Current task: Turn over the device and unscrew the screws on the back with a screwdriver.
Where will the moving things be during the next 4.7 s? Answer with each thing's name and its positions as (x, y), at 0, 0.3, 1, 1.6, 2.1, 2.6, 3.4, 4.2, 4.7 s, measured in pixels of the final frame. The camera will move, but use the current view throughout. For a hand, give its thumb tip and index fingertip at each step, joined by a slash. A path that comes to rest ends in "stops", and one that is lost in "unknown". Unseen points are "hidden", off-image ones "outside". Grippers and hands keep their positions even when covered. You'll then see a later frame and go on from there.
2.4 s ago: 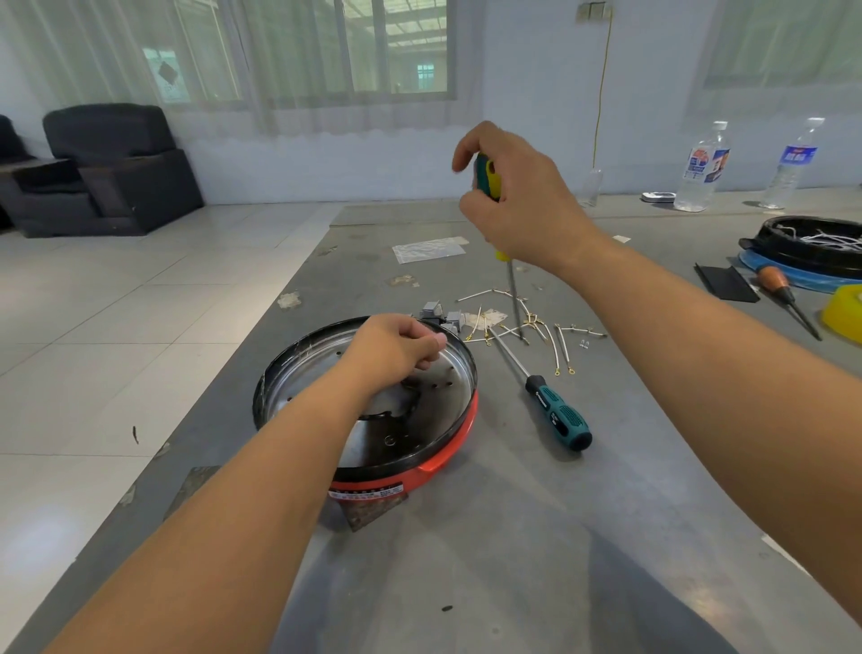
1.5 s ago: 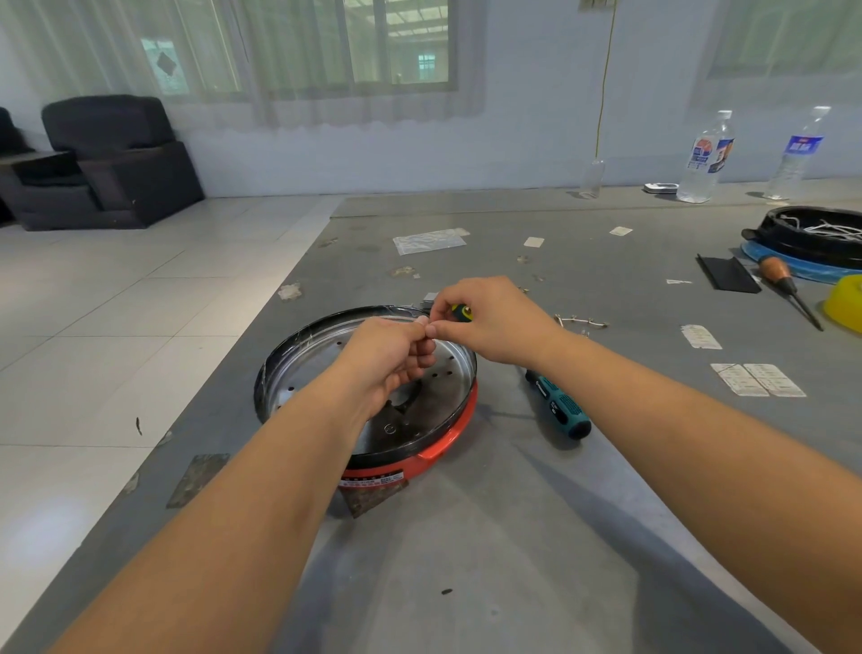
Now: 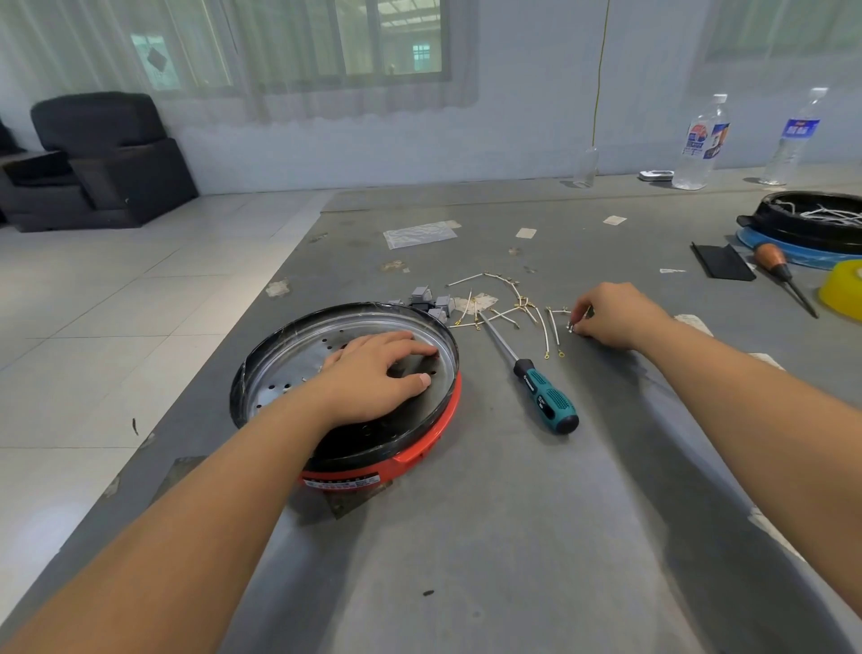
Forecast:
red plastic ring: (380, 469) (378, 469) (358, 476) (348, 477) (347, 474) (355, 472) stops
yellow and green screwdriver: (590, 313) (628, 337) (482, 319) (473, 294) (466, 271) (457, 266) (427, 272) (416, 274) (419, 274)
left hand: (428, 371)/(440, 344) (410, 387)/(427, 352) (401, 368)/(381, 343) (395, 408)/(401, 358) (408, 387)/(398, 343) (430, 384)/(428, 342) stops
right hand: (578, 326)/(574, 326) (568, 302)/(564, 304) (457, 287)/(466, 273) (451, 242)/(464, 233) (456, 220)/(475, 208) (444, 212)/(464, 194) (396, 203)/(430, 200) (388, 221)/(394, 209) (394, 206)/(406, 195)

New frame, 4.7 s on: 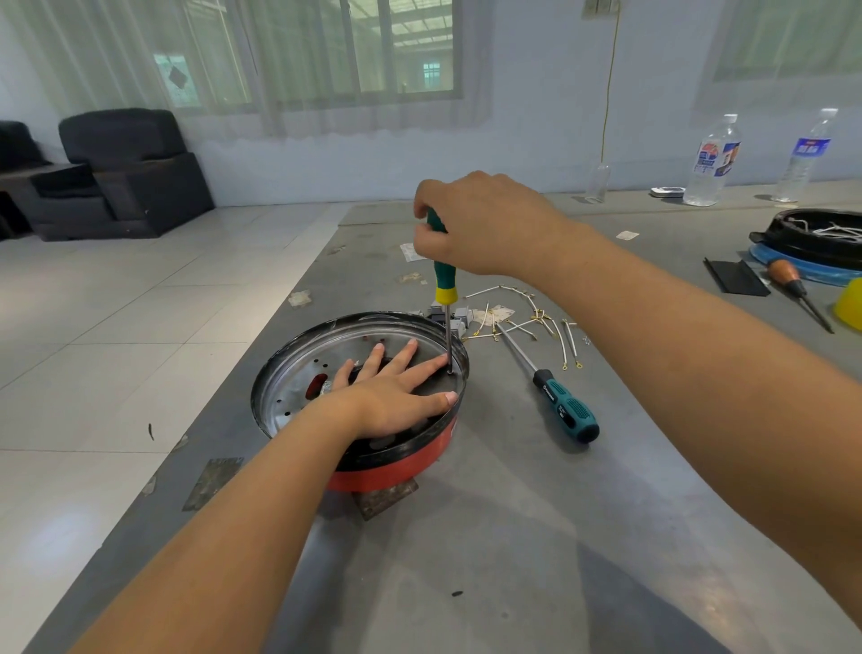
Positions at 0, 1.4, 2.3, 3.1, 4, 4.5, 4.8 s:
left hand: (453, 392)/(446, 354) (454, 391)/(448, 353) (455, 391)/(448, 353) (450, 374)/(447, 368) (454, 362)/(438, 361) (451, 365)/(445, 365) (458, 361)/(440, 364)
right hand: (424, 221)/(434, 211) (418, 216)/(457, 216) (407, 224)/(446, 213) (431, 258)/(431, 204) (433, 264)/(426, 212) (413, 228)/(413, 193) (433, 238)/(431, 223)

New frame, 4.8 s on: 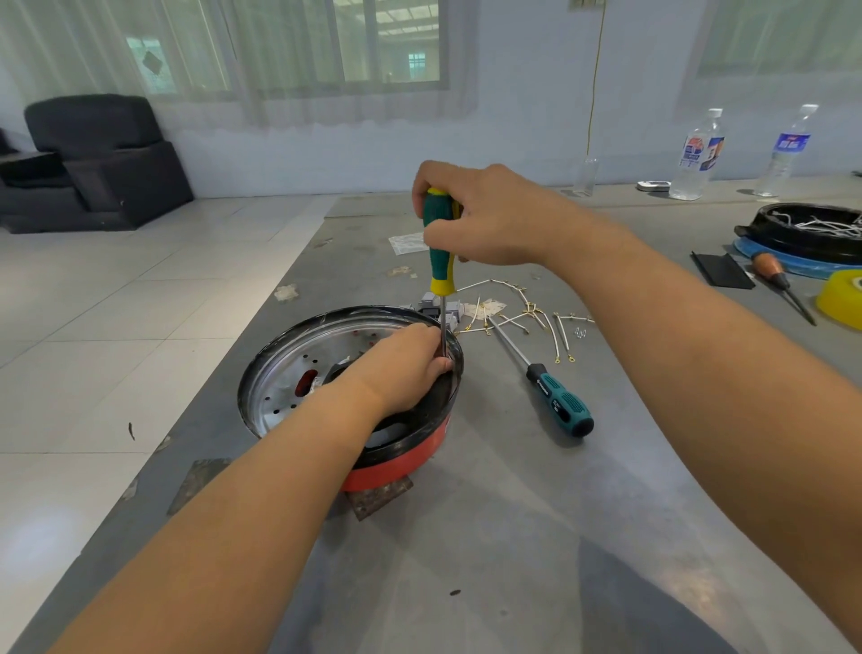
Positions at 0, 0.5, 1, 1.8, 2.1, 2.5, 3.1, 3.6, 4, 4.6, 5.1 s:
yellow and green screwdriver: (442, 276) (441, 276) (442, 273) (517, 214) (504, 229) (479, 311) (521, 305) (612, 319) (601, 318) (550, 310) (525, 311)
left hand: (451, 356)/(433, 359) (444, 360)/(430, 363) (451, 353)/(432, 360) (430, 337)/(431, 340) (433, 329)/(439, 323) (437, 324)/(444, 324) (421, 324)/(428, 322) (425, 370)/(425, 345) (425, 369)/(425, 344) (453, 344)/(463, 333) (459, 315)/(463, 323)
right hand: (426, 230)/(424, 214) (419, 233)/(417, 202) (410, 229)/(418, 195) (524, 151)/(545, 138) (490, 247)/(477, 240) (446, 329)/(446, 317) (493, 313)/(498, 315) (606, 329)/(599, 331) (583, 333)/(585, 335) (541, 263)/(544, 265) (525, 303)/(543, 304)

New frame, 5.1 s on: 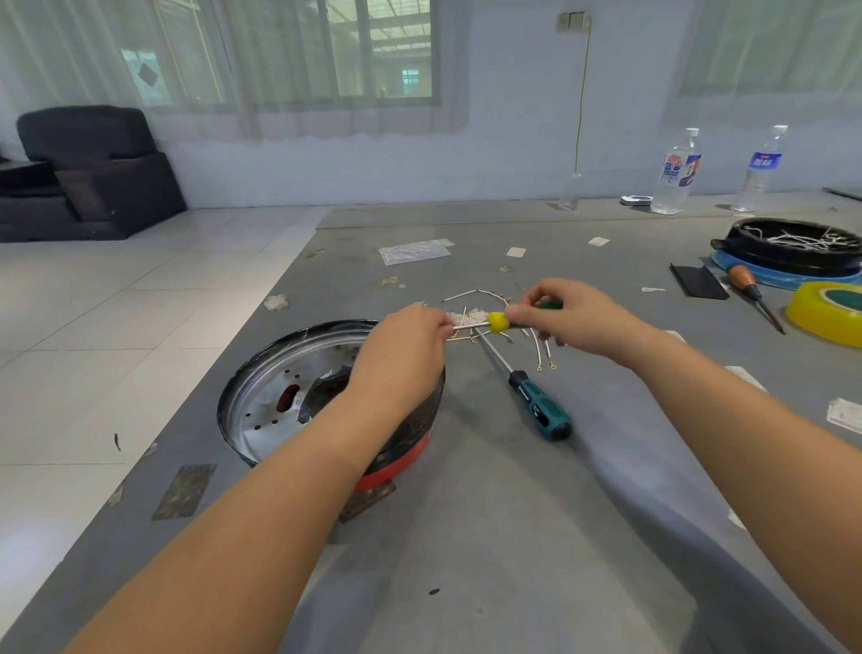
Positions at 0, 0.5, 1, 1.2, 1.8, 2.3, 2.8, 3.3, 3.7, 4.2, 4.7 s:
round metal plate with black rim: (331, 401) (331, 401) (332, 401) (332, 403) (350, 399) (350, 398) (349, 398) (398, 388) (438, 396) (459, 411) (445, 426)
red plastic ring: (387, 472) (387, 472) (387, 472) (387, 472) (387, 472) (387, 472) (387, 472) (322, 419) (330, 400) (247, 326) (306, 370)
yellow and green screwdriver: (504, 320) (538, 349) (555, 410) (552, 416) (636, 384) (637, 390) (608, 363) stops
teal and black screwdriver: (531, 395) (531, 395) (531, 395) (526, 421) (613, 386) (612, 390) (572, 365) stops
left hand: (442, 323)/(446, 331) (399, 363)/(400, 343) (392, 404)/(390, 374) (392, 404)/(389, 375) (411, 400)/(408, 370) (410, 402)/(407, 369) (284, 347)/(288, 335) (269, 397)/(267, 374) (263, 397)/(276, 369) (213, 295)/(192, 266) (351, 411)/(368, 360)
right hand: (506, 312)/(523, 312) (532, 354)/(546, 354) (483, 390)/(511, 375) (496, 386)/(507, 373) (587, 358)/(594, 353) (569, 356)/(607, 340) (415, 354)/(426, 369) (484, 375)/(475, 365) (513, 383)/(501, 370) (531, 387)/(516, 379) (516, 383)/(517, 391)

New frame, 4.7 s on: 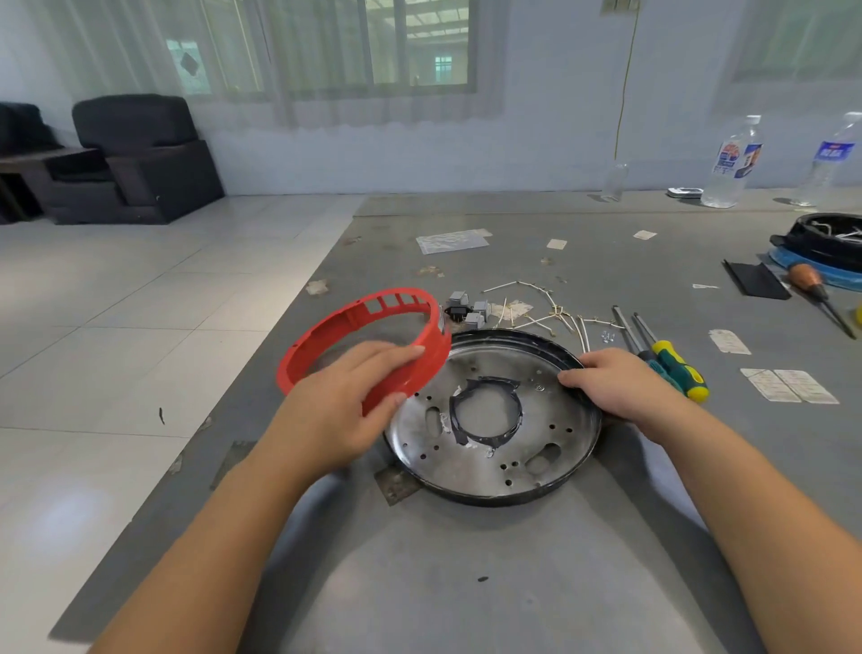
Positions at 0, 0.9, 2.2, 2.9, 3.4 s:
round metal plate with black rim: (490, 417) (527, 353) (523, 403) (516, 406) (508, 401)
red plastic ring: (364, 353) (327, 386) stops
left hand: (400, 396)/(418, 347) (427, 362)/(438, 347) (450, 401)/(456, 366) (535, 477)/(523, 418) (521, 464)/(519, 408)
right hand: (562, 377)/(562, 386) (611, 311)/(599, 322) (548, 356)/(569, 356) (543, 358)/(573, 347) (529, 367)/(555, 343)

